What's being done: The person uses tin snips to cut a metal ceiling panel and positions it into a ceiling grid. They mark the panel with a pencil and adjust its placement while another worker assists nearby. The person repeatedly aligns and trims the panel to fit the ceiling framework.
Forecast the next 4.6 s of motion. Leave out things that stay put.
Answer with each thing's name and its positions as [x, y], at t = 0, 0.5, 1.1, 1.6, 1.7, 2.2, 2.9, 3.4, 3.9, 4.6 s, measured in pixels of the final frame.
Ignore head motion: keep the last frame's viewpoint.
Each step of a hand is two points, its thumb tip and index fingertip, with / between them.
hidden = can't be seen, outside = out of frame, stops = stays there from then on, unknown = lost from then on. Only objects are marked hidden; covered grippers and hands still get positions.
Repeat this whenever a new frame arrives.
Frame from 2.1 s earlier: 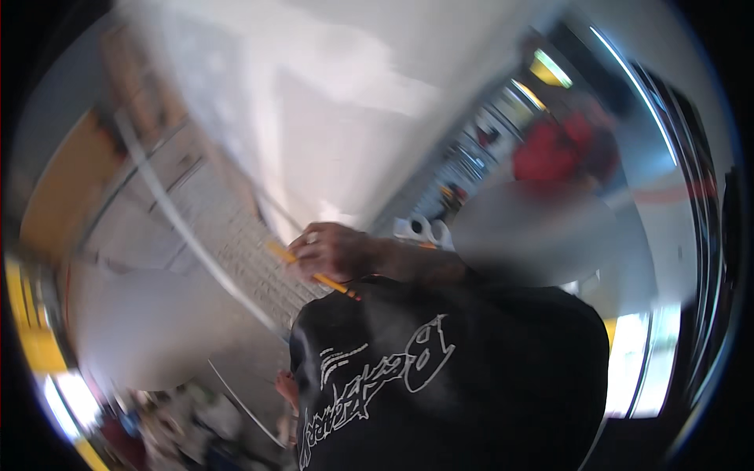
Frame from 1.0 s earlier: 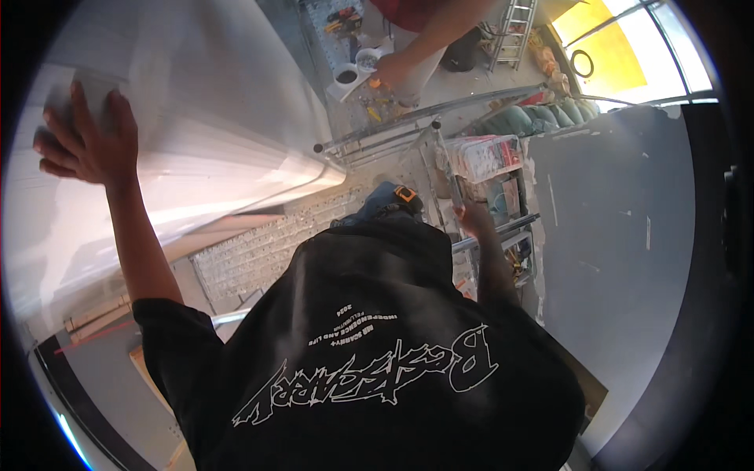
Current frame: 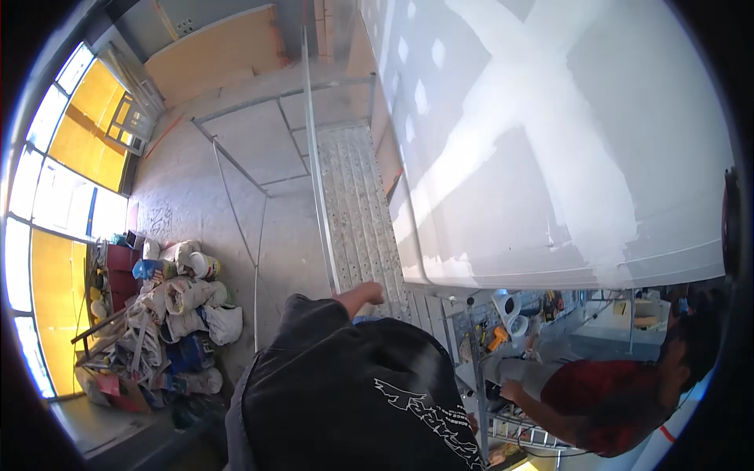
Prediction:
left hand: [379, 305]/[373, 300] [341, 298]/[335, 297] [346, 294]/[339, 293] [343, 297]/[345, 293] [346, 291]/[347, 288] [348, 293]/[348, 289] [534, 261]/[545, 242] [627, 243]/[649, 225] stops
right hand: [504, 391]/[507, 391] [493, 355]/[490, 358] [493, 358]/[490, 360] [481, 369]/[479, 370] [479, 371]/[477, 371] [437, 397]/[437, 396] [392, 407]/[391, 404] [383, 408]/[377, 401] [391, 415]/[385, 409] [433, 422]/[425, 415]

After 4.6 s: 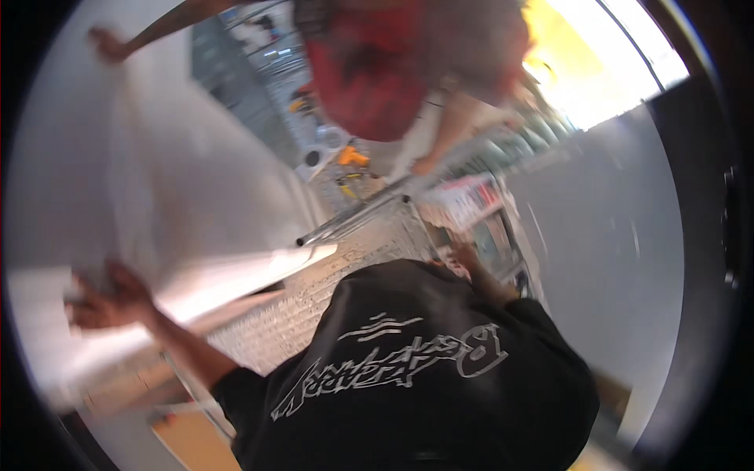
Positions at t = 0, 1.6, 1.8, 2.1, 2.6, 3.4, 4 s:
yellow pencil: hidden [412, 288] [433, 348] outside hidden hidden hidden
right hand: [454, 240]/[447, 247] [387, 292]/[372, 286] [362, 391]/[333, 343] outside unknown

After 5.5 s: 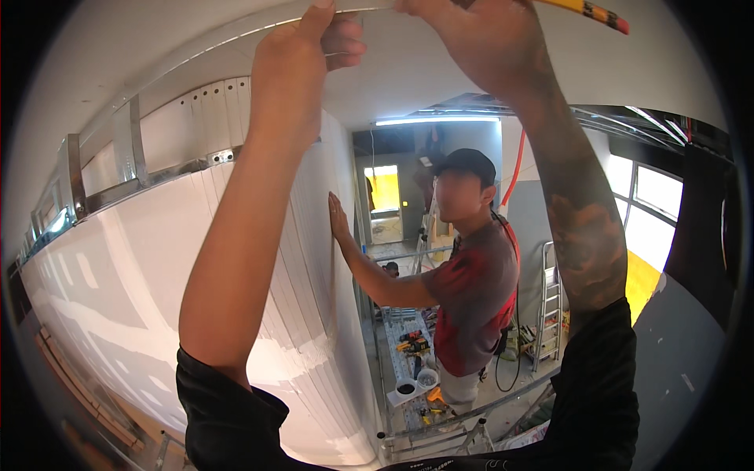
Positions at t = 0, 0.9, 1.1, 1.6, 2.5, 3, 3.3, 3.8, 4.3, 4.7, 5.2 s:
yellow pencil: [568, 5] hidden hidden [457, 62] [467, 69] [450, 71] [472, 71] [541, 131] [478, 418] hidden hidden
left hand: [328, 2]/[350, 21] outside outside outside outside outside/[305, 3] [302, 2]/[300, 9] [305, 25]/[316, 10] [291, 264]/[278, 250] [308, 304]/[304, 292] [311, 312]/[311, 303]
right hand: outside outside outside [400, 11]/[397, 6] [400, 7]/[407, 7] [388, 17]/[390, 18] [404, 23]/[398, 17] [508, 124]/[499, 109] [476, 433]/[480, 433] outside outside

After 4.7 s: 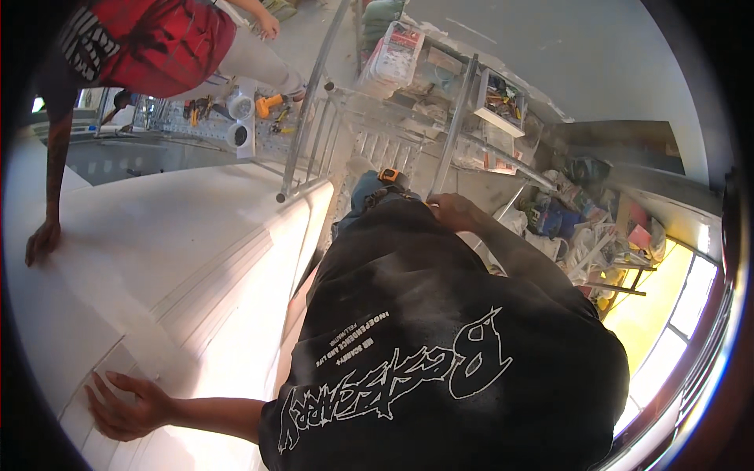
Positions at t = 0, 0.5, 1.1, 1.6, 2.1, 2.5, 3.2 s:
left hand: [102, 372]/[91, 375] [110, 367]/[99, 364] [126, 339]/[118, 338] [119, 341]/[112, 339] [120, 343]/[113, 341] [122, 341]/[114, 339] [129, 356]/[124, 357]
right hand: [428, 209]/[429, 208] [420, 205]/[428, 200] [418, 195]/[416, 191] [400, 183]/[403, 182] [405, 189]/[410, 179] [432, 195]/[442, 187] [350, 104]/[354, 95]

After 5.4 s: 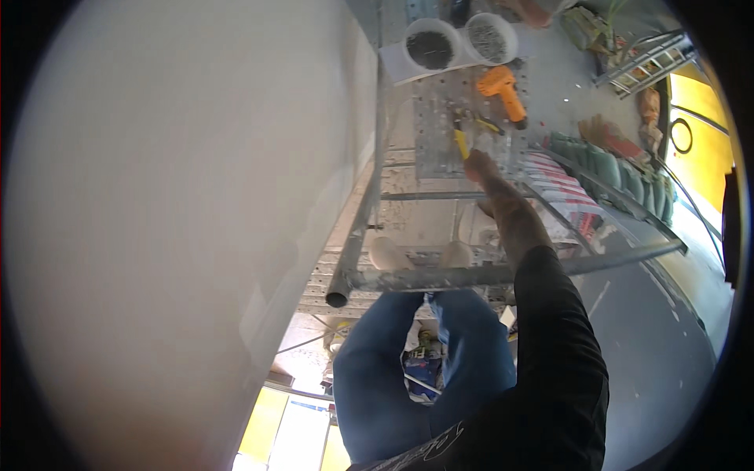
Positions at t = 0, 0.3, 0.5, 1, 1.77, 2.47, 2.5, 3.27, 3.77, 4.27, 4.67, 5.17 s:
yellow-handled tin snips: [459, 134] [458, 129] [477, 153] outside hidden hidden hidden hidden hidden hidden hidden hidden
right hand: [480, 160]/[480, 159] [465, 154]/[467, 153] [480, 175]/[481, 170] outside outside unknown

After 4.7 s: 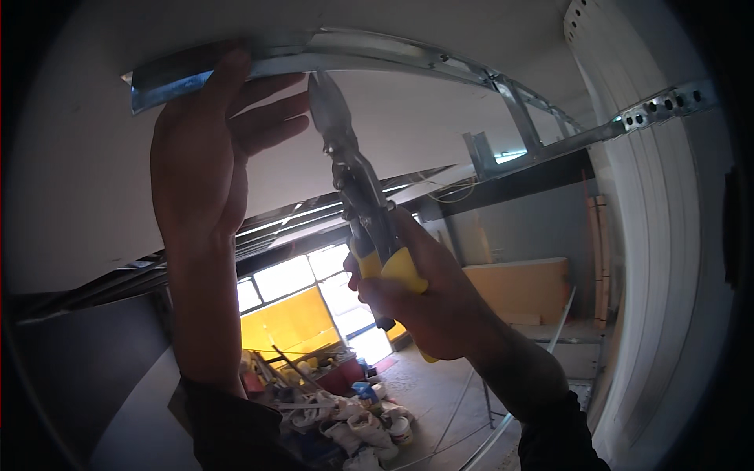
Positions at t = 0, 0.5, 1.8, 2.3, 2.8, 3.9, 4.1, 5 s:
yellow-handled tin snips: [363, 206] [331, 203] [331, 198] [331, 198] [337, 197] [496, 263] [553, 281] hidden
left hand: [237, 53]/[257, 46] [221, 63]/[246, 51] [226, 71]/[260, 57] [229, 69]/[260, 56] [233, 67]/[262, 58] [335, 74]/[322, 62] [386, 57]/[360, 55] [366, 34]/[363, 36]
right hand: [362, 289]/[355, 227] [340, 283]/[340, 201] [338, 289]/[337, 207] [336, 291]/[330, 209] [339, 284]/[338, 204] [446, 361]/[468, 273] [489, 394]/[533, 291] unknown

